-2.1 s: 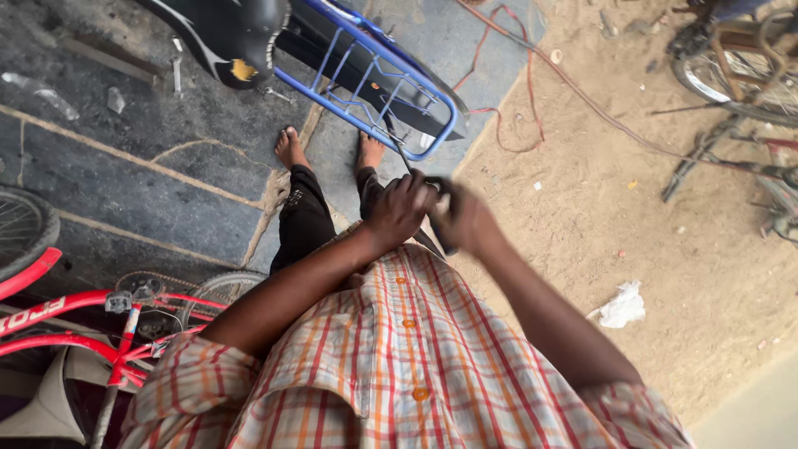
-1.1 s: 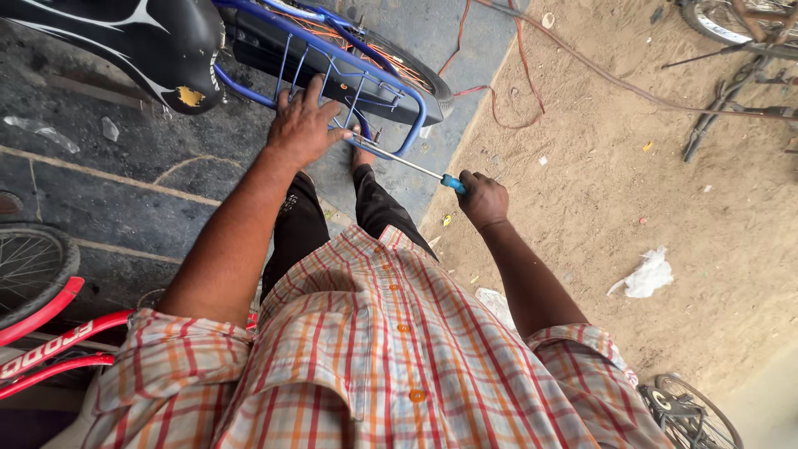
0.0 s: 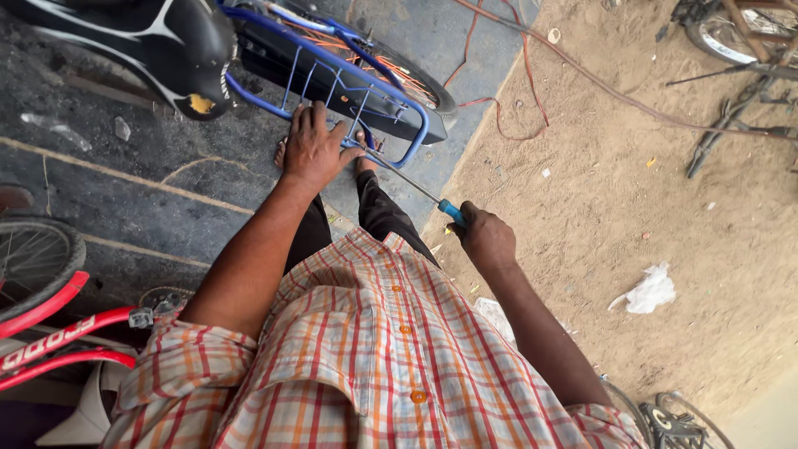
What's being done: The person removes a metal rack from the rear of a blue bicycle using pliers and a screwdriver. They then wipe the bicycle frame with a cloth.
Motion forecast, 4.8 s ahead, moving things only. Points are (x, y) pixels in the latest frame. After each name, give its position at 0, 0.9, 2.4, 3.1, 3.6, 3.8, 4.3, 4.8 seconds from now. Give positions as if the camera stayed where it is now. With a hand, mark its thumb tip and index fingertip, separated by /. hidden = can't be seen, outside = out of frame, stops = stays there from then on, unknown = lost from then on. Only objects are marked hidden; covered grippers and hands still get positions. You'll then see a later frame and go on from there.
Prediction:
blue bicycle: (249, 44) (240, 45) outside stops
blue-handled screwdriver: (430, 198) (499, 233) (449, 226) (239, 153) (124, 111) (79, 77) outside outside
left hand: (362, 153)/(342, 123) (327, 117)/(316, 93) (341, 151)/(335, 131) (202, 278)/(193, 266) outside outside outside outside
right hand: (447, 225)/(464, 219) (518, 265)/(539, 262) (483, 230)/(494, 221) (316, 149)/(312, 148) (232, 112)/(227, 113) (193, 93)/(197, 87) (100, 69)/(119, 72) (198, 244)/(206, 239)

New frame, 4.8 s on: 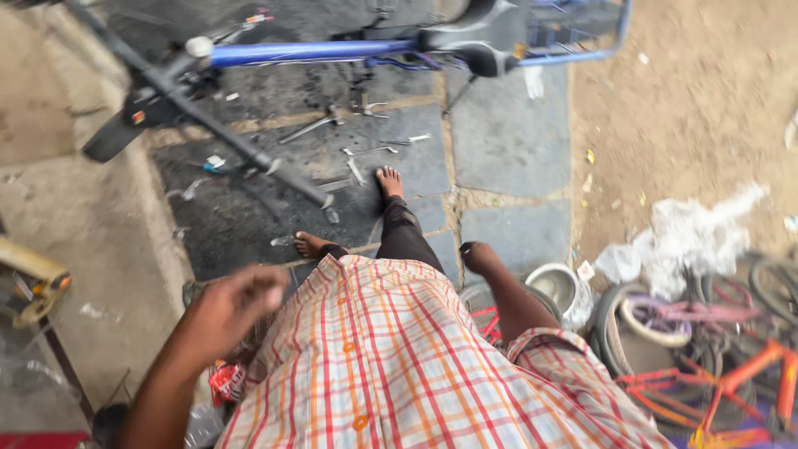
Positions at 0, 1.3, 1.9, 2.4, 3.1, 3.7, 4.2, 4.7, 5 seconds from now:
blue bicycle: (387, 50) outside (347, 24) (351, 26) (379, 92) (385, 160) (387, 184) (388, 193) (383, 178)
left hand: (279, 303)/(284, 288) outside/(142, 8) (251, 131)/(240, 143) (263, 139)/(250, 149) (250, 278)/(256, 289) (274, 325)/(268, 331) (283, 335)/(276, 340) (280, 337)/(274, 340) (280, 326)/(275, 328)
right hand: (456, 251)/(455, 247) (494, 215)/(494, 212) (492, 192)/(491, 187) (486, 187)/(483, 180) (543, 33)/(540, 29) (447, 107)/(442, 97) (480, 83)/(469, 76) (503, 78)/(488, 75) (499, 79)/(496, 86)

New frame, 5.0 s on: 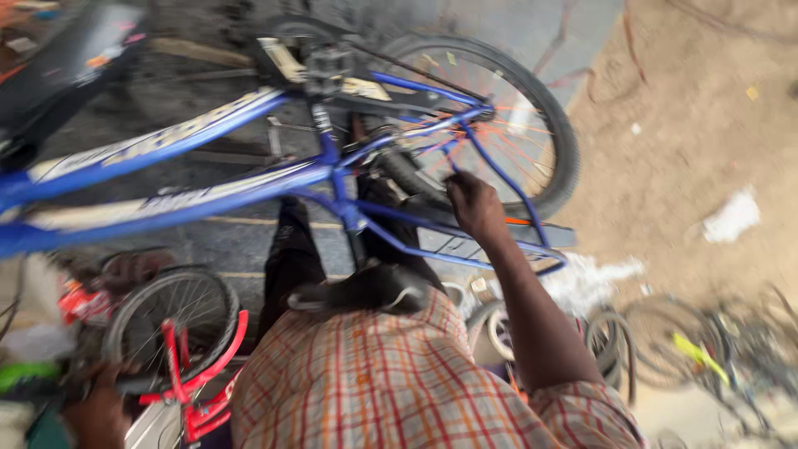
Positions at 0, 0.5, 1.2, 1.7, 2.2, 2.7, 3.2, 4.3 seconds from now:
blue bicycle: (305, 172) (314, 120) (129, 297) (151, 177) (31, 94) stops
left hand: (118, 356)/(112, 355) (107, 317)/(121, 320) outside outside outside unknown
right hand: (449, 186)/(445, 184) (485, 131)/(489, 129) (185, 127)/(226, 96) outside outside outside outside (44, 410)/(90, 395)

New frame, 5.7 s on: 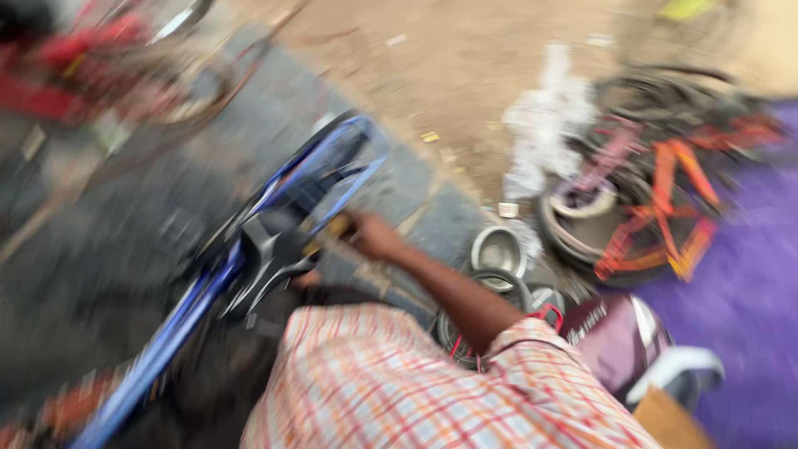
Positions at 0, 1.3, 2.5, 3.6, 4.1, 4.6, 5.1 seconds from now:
blue bicycle: (212, 284) (297, 351) (310, 355) (304, 353) (308, 348) (309, 354) (302, 351)
small oil bottle with green nozzle: (338, 226) (261, 249) (276, 242) (270, 232) (286, 226) (299, 217) (300, 203)
left hand: outside outside outside (248, 433)/(250, 441) (269, 301)/(265, 298) (268, 284)/(276, 277) (265, 294)/(270, 294)
right hand: (345, 242)/(342, 219) (257, 262)/(263, 248) (270, 250)/(279, 241) (264, 245)/(274, 236) (285, 214)/(290, 220) (298, 202)/(302, 209) (305, 189)/(306, 198)

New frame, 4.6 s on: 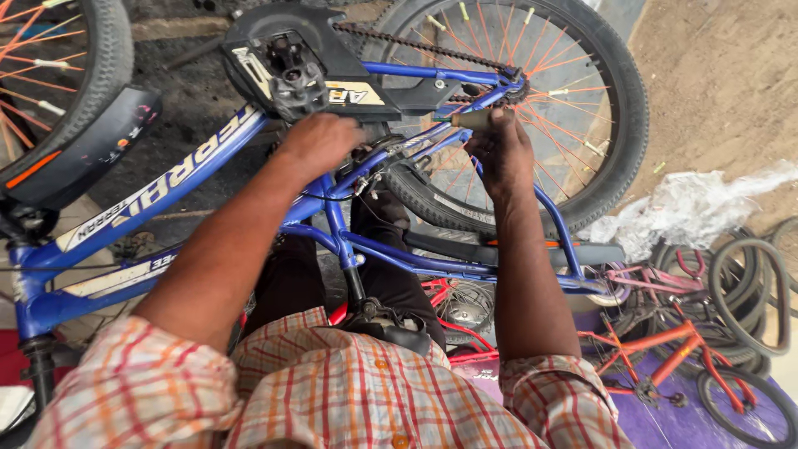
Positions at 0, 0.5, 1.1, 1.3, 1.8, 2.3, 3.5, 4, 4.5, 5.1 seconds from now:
small oil bottle with green nozzle: (474, 120) (497, 109) (485, 101) (490, 95) (489, 102) (484, 168) (475, 175) (482, 146) (436, 102) (432, 102)
left hand: (356, 139)/(370, 138) (345, 153)/(348, 154) (362, 145)/(360, 142) (365, 145)/(361, 141) (388, 120)/(387, 119) (386, 133)/(385, 127) (403, 129)/(399, 122) (275, 222)/(277, 223) (351, 177)/(367, 192) (346, 176)/(369, 181)
right hand: (500, 111)/(486, 112) (526, 106)/(508, 108) (516, 100)/(497, 99) (507, 107)/(504, 99) (484, 123)/(491, 100) (477, 178)/(495, 161) (469, 190)/(488, 177) (466, 160)/(484, 140) (416, 117)/(433, 102) (420, 116)/(429, 106)

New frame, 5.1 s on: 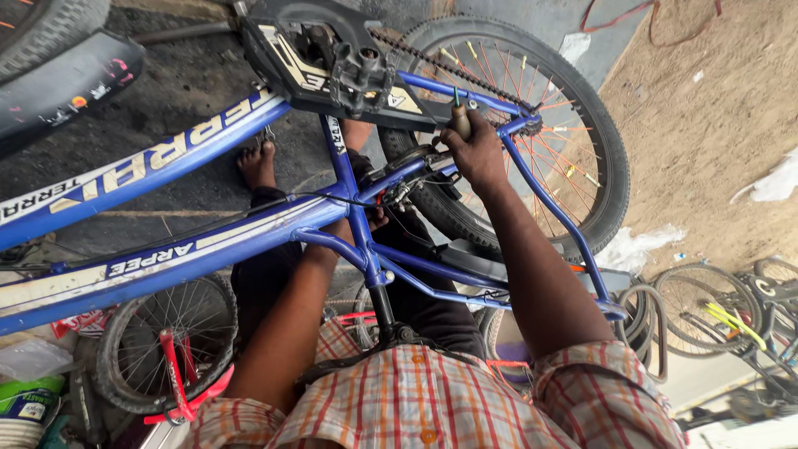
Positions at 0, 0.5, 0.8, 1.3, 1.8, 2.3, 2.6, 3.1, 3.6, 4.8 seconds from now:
small oil bottle with green nozzle: (460, 121) (390, 146) (394, 134) (463, 122) (447, 141) (446, 127) (453, 120) (470, 112) (411, 121) (513, 120)
left hand: (349, 182)/(373, 191) (338, 190)/(357, 191) (351, 203)/(360, 197) (351, 204)/(359, 193) (350, 188)/(365, 193) (336, 202)/(342, 202) (338, 204)/(344, 204) (344, 202)/(350, 203) (351, 207)/(355, 202) (340, 197)/(354, 198)
right hand: (447, 132)/(454, 124) (392, 153)/(403, 141) (390, 146)/(399, 137) (448, 126)/(462, 120) (447, 164)/(456, 122) (415, 145)/(428, 133) (424, 135)/(434, 126) (438, 119)/(447, 118) (397, 127)/(411, 122) (513, 138)/(512, 120)

